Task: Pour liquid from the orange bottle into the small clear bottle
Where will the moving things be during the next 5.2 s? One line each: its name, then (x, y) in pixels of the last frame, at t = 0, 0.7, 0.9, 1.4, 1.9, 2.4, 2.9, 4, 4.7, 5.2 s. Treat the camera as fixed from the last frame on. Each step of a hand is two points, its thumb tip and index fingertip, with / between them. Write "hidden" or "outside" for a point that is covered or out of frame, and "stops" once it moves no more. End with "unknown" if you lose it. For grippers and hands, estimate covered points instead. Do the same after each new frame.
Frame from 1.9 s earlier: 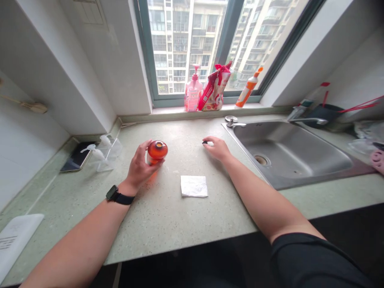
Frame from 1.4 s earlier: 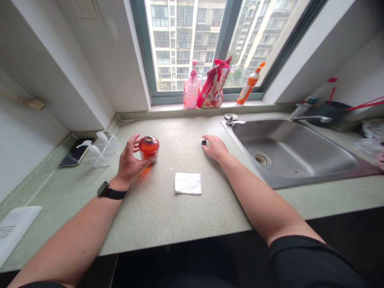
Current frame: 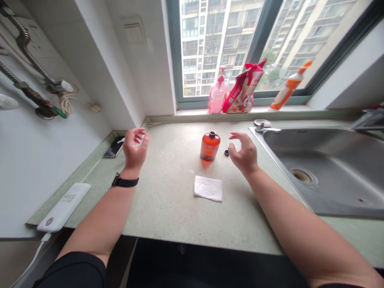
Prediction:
small clear bottle: (127, 155) (123, 156) (123, 155) (166, 150) (183, 158) stops
white pump head with tube: hidden hidden hidden (170, 146) (195, 157) (195, 158) (195, 158) (189, 156) (195, 156) (195, 156)
left hand: (147, 135)/(144, 131) (140, 151)/(125, 149) (136, 152)/(125, 147) (173, 156)/(167, 142) (184, 164)/(184, 148) (187, 165)/(185, 150) (185, 164)/(183, 148) (183, 164)/(185, 148) stops
right hand: (232, 144)/(229, 135) (201, 167)/(197, 169) (200, 167)/(197, 171) (198, 166)/(195, 165) (186, 162)/(191, 155) (187, 160)/(193, 160) (192, 165)/(191, 149) (191, 171)/(184, 156) (189, 169)/(190, 145) (189, 165)/(190, 153)

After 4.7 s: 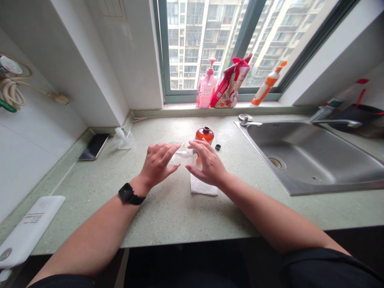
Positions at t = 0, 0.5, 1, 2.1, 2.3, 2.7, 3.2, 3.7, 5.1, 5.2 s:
small clear bottle: (177, 156) (177, 155) (173, 154) (164, 147) (164, 147) (166, 147) (167, 148) (164, 147) (183, 146) (182, 146)
white pump head with tube: (191, 154) (191, 154) (195, 153) (224, 134) (243, 125) (243, 141) (239, 147) (236, 146) stops
left hand: (177, 162)/(181, 146) (179, 162)/(182, 147) (177, 160)/(177, 143) (173, 157)/(163, 135) (171, 154)/(158, 134) (172, 156)/(160, 135) (172, 156)/(160, 135) (166, 148)/(152, 134) (182, 154)/(180, 137) (182, 155)/(180, 137)
right hand: (185, 167)/(186, 142) (184, 163)/(185, 151) (194, 157)/(192, 152) (218, 138)/(217, 132) (238, 127)/(238, 124) (238, 144)/(235, 141) (235, 150)/(233, 146) (228, 138)/(229, 135) (199, 151)/(205, 134) (199, 151)/(205, 134)

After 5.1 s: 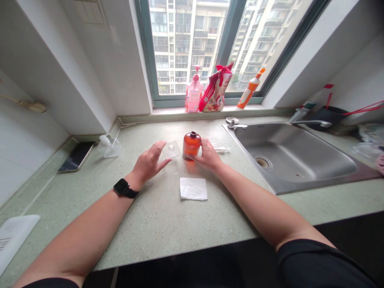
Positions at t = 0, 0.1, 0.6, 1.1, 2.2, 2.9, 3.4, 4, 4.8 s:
left hand: (170, 160)/(167, 143) (170, 160)/(167, 143) (170, 161)/(166, 143) (171, 160)/(167, 143) (174, 163)/(166, 143) (177, 166)/(169, 143) (178, 166)/(169, 144) stops
right hand: (188, 155)/(193, 138) (188, 155)/(193, 138) (189, 157)/(194, 140) (187, 156)/(196, 137) (192, 152)/(194, 138) (195, 151)/(191, 138) (197, 151)/(191, 138) stops

